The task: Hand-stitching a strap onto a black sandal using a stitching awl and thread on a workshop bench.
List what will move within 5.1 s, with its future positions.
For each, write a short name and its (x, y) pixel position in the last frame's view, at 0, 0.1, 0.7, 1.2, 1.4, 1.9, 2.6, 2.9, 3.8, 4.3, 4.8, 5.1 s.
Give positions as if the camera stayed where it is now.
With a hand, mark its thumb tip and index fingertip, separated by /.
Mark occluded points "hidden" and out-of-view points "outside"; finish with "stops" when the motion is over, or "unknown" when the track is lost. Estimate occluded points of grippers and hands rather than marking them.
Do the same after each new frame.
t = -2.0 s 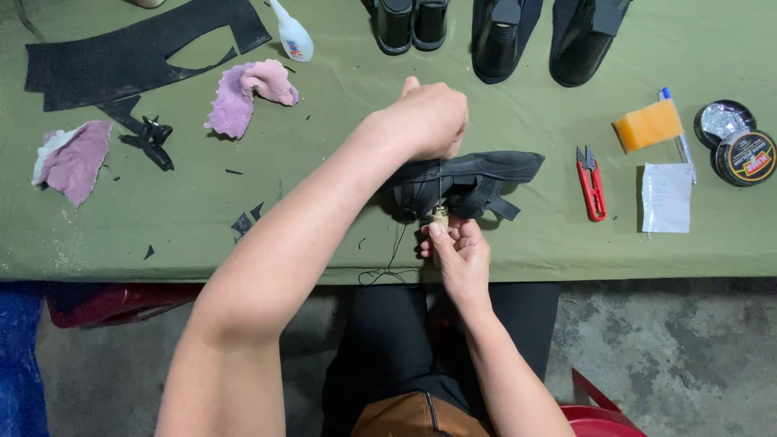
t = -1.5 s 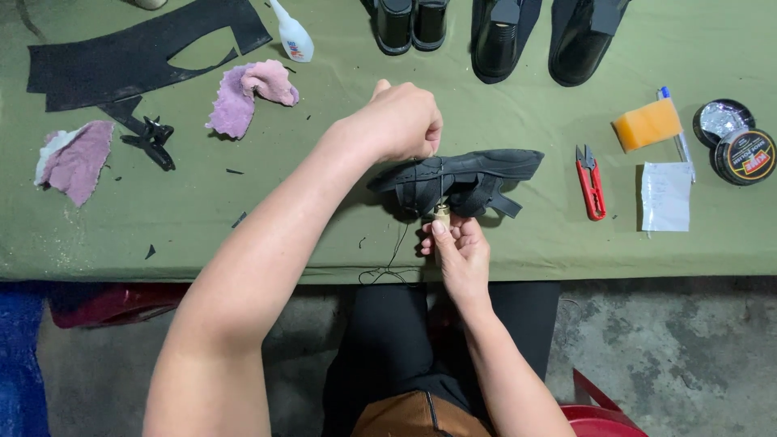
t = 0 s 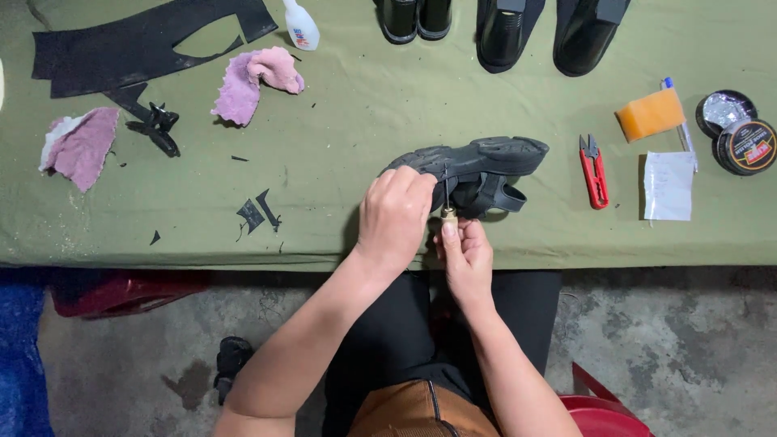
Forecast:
wooden-handled stitching awl: (449, 220) (449, 222) (449, 221) (444, 229) stops
black stitching thread: (439, 177) (440, 178) hidden hidden hidden hidden hidden hidden hidden (400, 267) hidden hidden
left hand: (427, 182)/(429, 185) (425, 183)/(430, 185) (437, 186)/(436, 159) stops
right hand: (449, 224)/(442, 228) (448, 225)/(442, 228) (447, 225)/(441, 227) (454, 229)/(432, 231) (457, 232)/(434, 234) (449, 237)/(450, 235) (454, 238)/(436, 239) (453, 239)/(434, 238) (456, 240)/(439, 241) (452, 237)/(450, 236) (446, 239)/(441, 240) (454, 239)/(435, 240)

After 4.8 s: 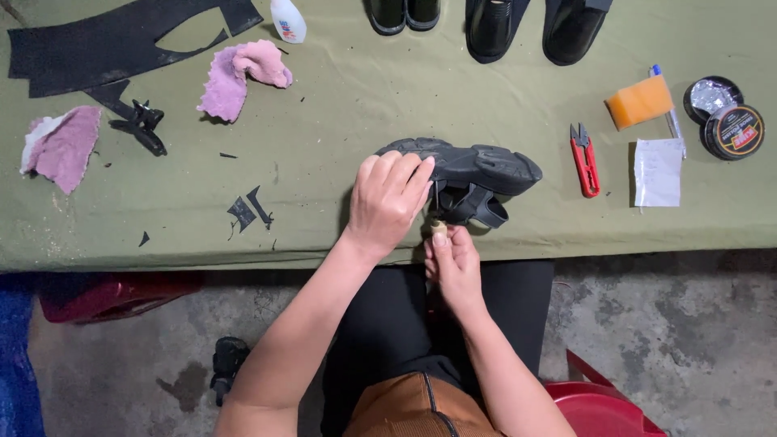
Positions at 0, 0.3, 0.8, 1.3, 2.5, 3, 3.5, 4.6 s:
black sandal: (458, 174) (456, 172) (457, 166) (458, 163) (458, 157) (459, 155) (459, 155) (455, 136)
wooden-handled stitching awl: (438, 229) (438, 228) (445, 222) (445, 219) (449, 210) (451, 212) (459, 207) (453, 183)
left hand: (432, 179)/(431, 162) (428, 177)/(428, 160) (429, 168)/(427, 155) (431, 164)/(428, 152) (431, 154)/(429, 142) (431, 153)/(429, 141) (434, 152)/(430, 142) (426, 129)/(422, 116)
right hand: (438, 234)/(434, 235) (447, 234)/(428, 236) (442, 227)/(448, 225) (448, 225)/(441, 225) (450, 214)/(445, 219) (461, 212)/(438, 223) (449, 216)/(465, 212) (444, 193)/(461, 201)

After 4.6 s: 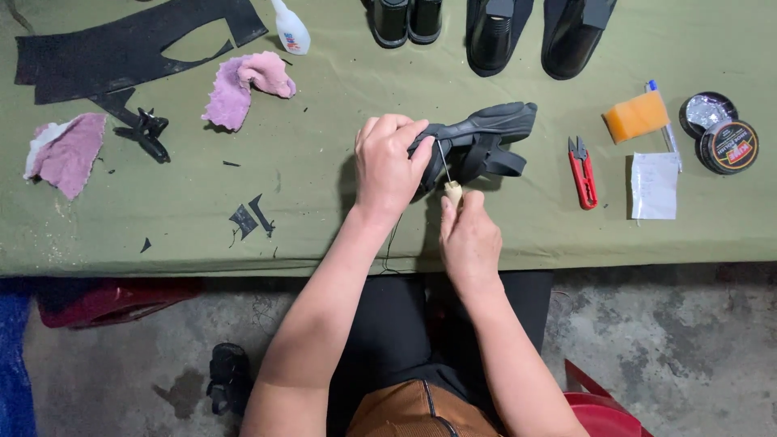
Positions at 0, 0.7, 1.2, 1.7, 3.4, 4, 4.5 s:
left hand: (427, 140)/(424, 127) (435, 148)/(432, 136) (436, 147)/(433, 135) (431, 154)/(424, 130) (417, 175)/(429, 126) (432, 165)/(428, 142) (435, 157)/(433, 142)
right hand: (445, 202)/(460, 210) (465, 208)/(447, 219) (456, 210)/(469, 212) (452, 206)/(448, 216) (449, 211)/(451, 224) (455, 214)/(453, 212) (448, 214)/(453, 214)

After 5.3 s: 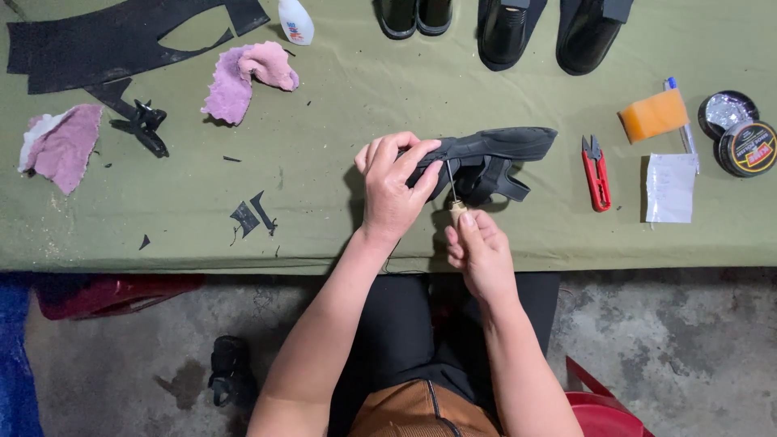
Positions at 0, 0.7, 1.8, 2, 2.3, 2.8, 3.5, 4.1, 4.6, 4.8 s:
black stitching thread: (387, 262) (387, 262) (387, 262) (387, 262) (387, 262) (391, 252) (388, 256) (388, 260) (434, 153) (434, 153)
left hand: (440, 160)/(437, 145) (435, 147)/(431, 134) (435, 151)/(432, 137) (437, 152)/(436, 137) (435, 149)/(438, 152) (434, 140)/(434, 146) (433, 144)/(435, 147) (434, 146)/(436, 149) (431, 179)/(413, 169) (430, 171)/(416, 170)
right hand: (464, 213)/(454, 220) (459, 211)/(469, 213) (464, 211)/(449, 225) (455, 216)/(469, 222) (456, 216)/(465, 226) (451, 214)/(464, 221) (466, 211)/(448, 221) (455, 218)/(467, 224) (453, 222)/(462, 231) (452, 223)/(461, 231)

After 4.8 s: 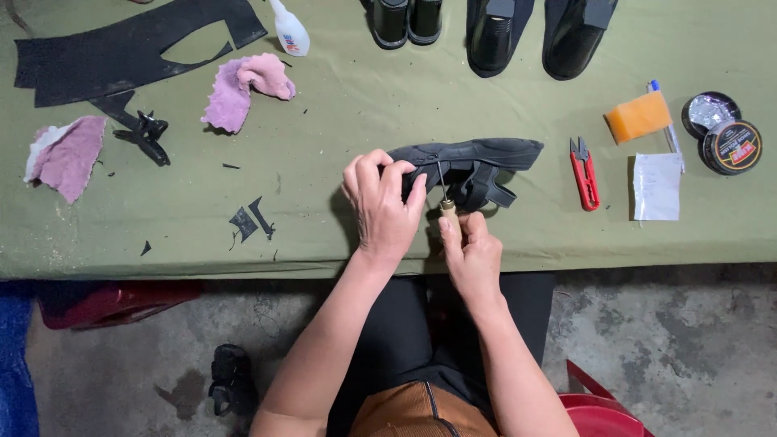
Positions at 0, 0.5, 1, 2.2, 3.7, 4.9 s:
wooden-handled stitching awl: (448, 211) (448, 211) (448, 212) (450, 211) (450, 205) (498, 139)
black stitching thread: (424, 154) (424, 154) (424, 155) (427, 143) (424, 136) (424, 136)
left hand: (420, 173)/(407, 171) (420, 172)/(405, 169) (424, 176)/(415, 180) (411, 141)/(415, 125) (423, 147)/(418, 140) (422, 155)/(422, 150)
right hand: (445, 223)/(453, 231) (444, 223)/(452, 229) (445, 224)/(452, 230) (443, 220)/(456, 218) (450, 209)/(449, 216) (518, 103)/(533, 150)

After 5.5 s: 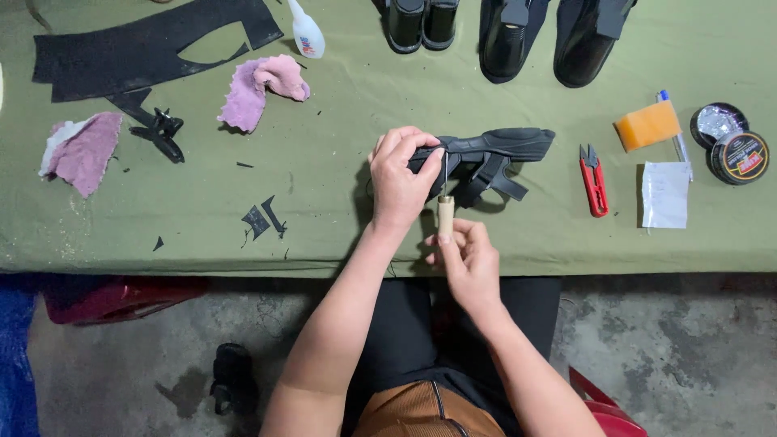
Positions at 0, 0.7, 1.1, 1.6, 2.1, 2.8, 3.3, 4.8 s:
wooden-handled stitching awl: (446, 211) (454, 208) (461, 210) (464, 207) (460, 210) (470, 212) (457, 214) (457, 214)
black stitching thread: (392, 265) (392, 265) (392, 265) (392, 265) (392, 265) (392, 265) (392, 265) (456, 150)
left hand: (440, 152)/(436, 144) (441, 151)/(438, 143) (442, 153)/(439, 145) (444, 155)/(439, 147) (443, 157)/(440, 149) (443, 153)/(440, 145) (445, 159)/(440, 149) (454, 167)/(456, 153)
right hand: (444, 236)/(450, 226) (463, 210)/(442, 226) (474, 203)/(450, 215) (455, 212)/(471, 212) (464, 213)/(459, 219) (461, 216)/(473, 214) (452, 220)/(455, 215) (457, 225)/(466, 215)

